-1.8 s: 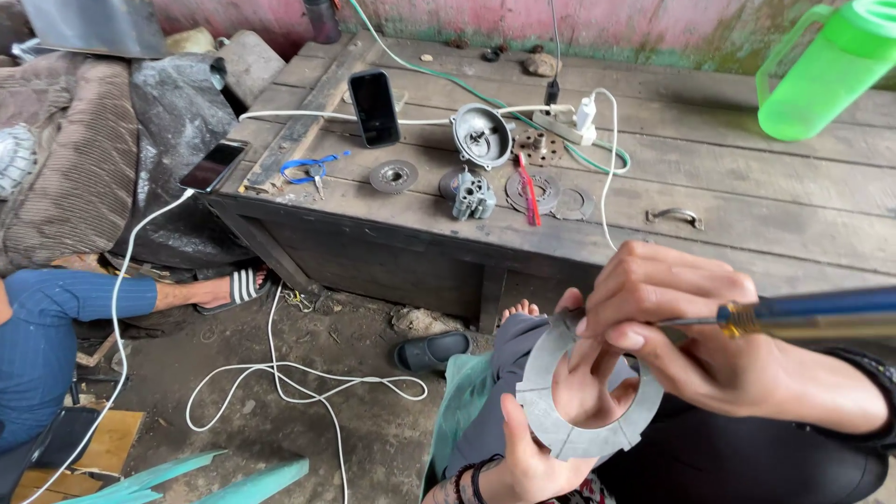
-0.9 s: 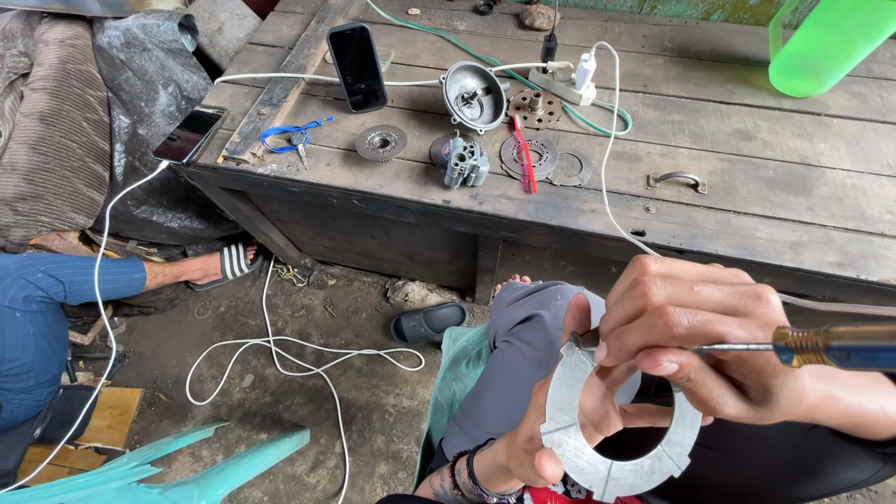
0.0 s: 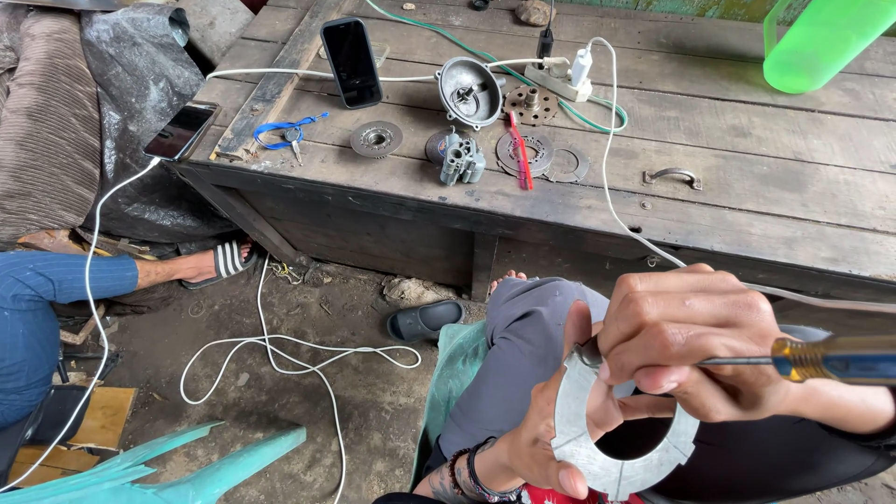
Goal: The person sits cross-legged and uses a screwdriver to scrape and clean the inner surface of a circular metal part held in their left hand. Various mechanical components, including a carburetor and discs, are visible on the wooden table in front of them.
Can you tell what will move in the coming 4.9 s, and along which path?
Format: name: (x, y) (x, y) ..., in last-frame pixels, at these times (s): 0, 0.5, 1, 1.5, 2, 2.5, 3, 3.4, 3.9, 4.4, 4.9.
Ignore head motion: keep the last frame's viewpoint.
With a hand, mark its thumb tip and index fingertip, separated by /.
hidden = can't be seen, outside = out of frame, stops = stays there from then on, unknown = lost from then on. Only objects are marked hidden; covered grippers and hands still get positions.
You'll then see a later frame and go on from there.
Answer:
blue and yellow screwdriver: (794, 360) (783, 357) (783, 360) (791, 356) (785, 357) (768, 322) (800, 355) (803, 362) (797, 354) (798, 382) (794, 311)
left hand: (579, 484)/(579, 304) (551, 474)/(589, 328) (559, 476)/(596, 325) (558, 486)/(573, 305) (558, 487)/(582, 310) (554, 484)/(578, 308) (558, 487)/(581, 306) (574, 493)/(614, 310) (554, 490)/(597, 336) (562, 489)/(603, 326) (546, 470)/(699, 415)
right hand: (658, 364)/(623, 373) (639, 383)/(600, 370) (647, 375)/(611, 379) (646, 380)/(606, 371) (641, 377)/(615, 379) (651, 367)/(618, 379) (653, 374)/(603, 371) (653, 376)/(603, 364) (663, 381)/(618, 379) (620, 401)/(603, 361) (663, 350)/(643, 354)

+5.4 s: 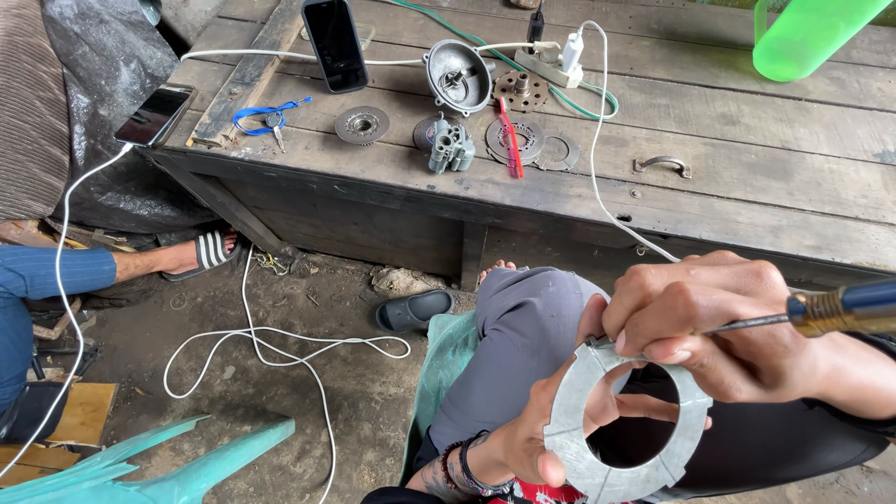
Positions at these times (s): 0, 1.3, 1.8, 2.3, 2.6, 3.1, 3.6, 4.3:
blue and yellow screwdriver: (809, 314) (799, 312) (787, 319) (770, 329) (763, 341) (757, 295) (766, 290) (767, 303)
left hand: (549, 466)/(606, 298) (554, 471)/(604, 302) (556, 473)/(601, 302) (555, 467)/(603, 299) (553, 463)/(611, 316) (541, 457)/(621, 291) (537, 450)/(611, 294) (545, 459)/(638, 321)
right hand: (660, 341)/(628, 344) (667, 348)/(632, 355) (667, 358)/(641, 362) (662, 371)/(635, 367) (670, 384)/(647, 386) (657, 359)/(642, 358) (663, 352)/(650, 357) (660, 366)/(631, 356)

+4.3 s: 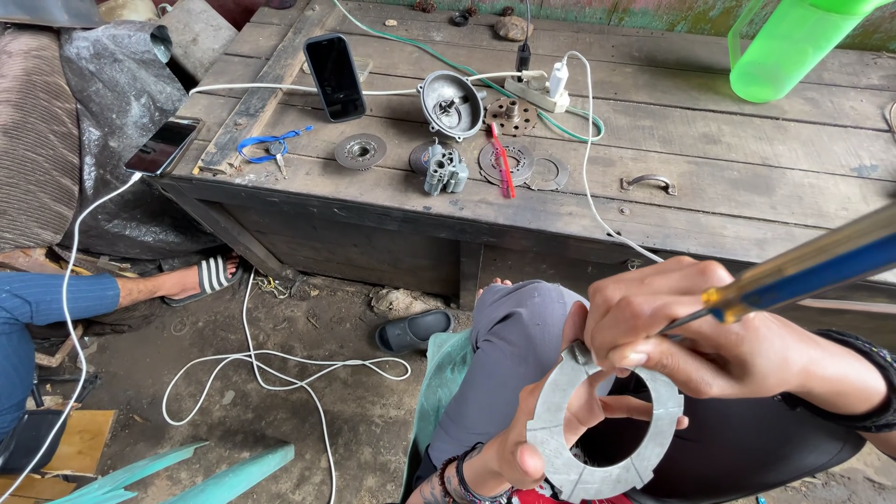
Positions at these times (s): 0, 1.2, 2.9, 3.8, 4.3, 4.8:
blue and yellow screwdriver: (725, 302) (737, 307) (768, 340) (746, 362) (759, 338) (728, 366)
left hand: (529, 455)/(617, 326) (516, 463)/(596, 316) (521, 477)/(576, 313) (512, 473)/(575, 317) (518, 479)/(577, 318) (510, 476)/(574, 315)
right hand: (633, 364)/(609, 357) (622, 347)/(610, 357) (633, 355)/(606, 364) (664, 374)/(630, 370) (640, 361)/(619, 372) (634, 389)/(605, 390)

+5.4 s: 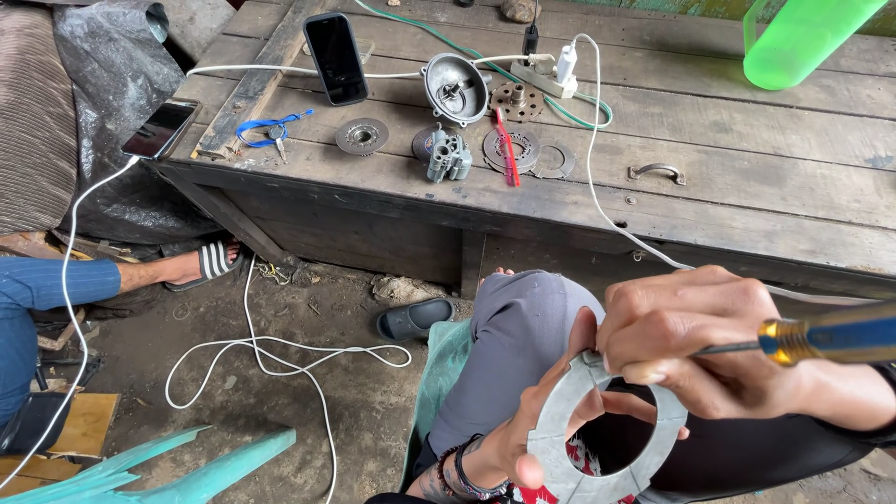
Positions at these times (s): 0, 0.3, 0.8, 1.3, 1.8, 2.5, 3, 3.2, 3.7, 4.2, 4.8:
blue and yellow screwdriver: (781, 342) (776, 335) (758, 354) (761, 361) (788, 348) (775, 364) (783, 361) (765, 366) (799, 376) (792, 424) (804, 406)
left hand: (521, 475)/(584, 309) (523, 477)/(584, 312) (518, 475)/(585, 311) (518, 472)/(635, 375) (523, 482)/(589, 317) (511, 469)/(636, 387) (516, 474)/(587, 312) (513, 470)/(588, 309) (511, 464)/(583, 313) (496, 383)/(545, 417) (522, 455)/(594, 316)
right hand: (643, 370)/(618, 367) (642, 352)/(623, 367) (637, 364)/(620, 376) (668, 363)/(632, 359) (648, 364)/(627, 373) (641, 402)/(603, 389) (643, 374)/(617, 385) (646, 375)/(620, 388) (633, 376)/(614, 372) (606, 403)/(610, 390) (631, 391)/(614, 387)

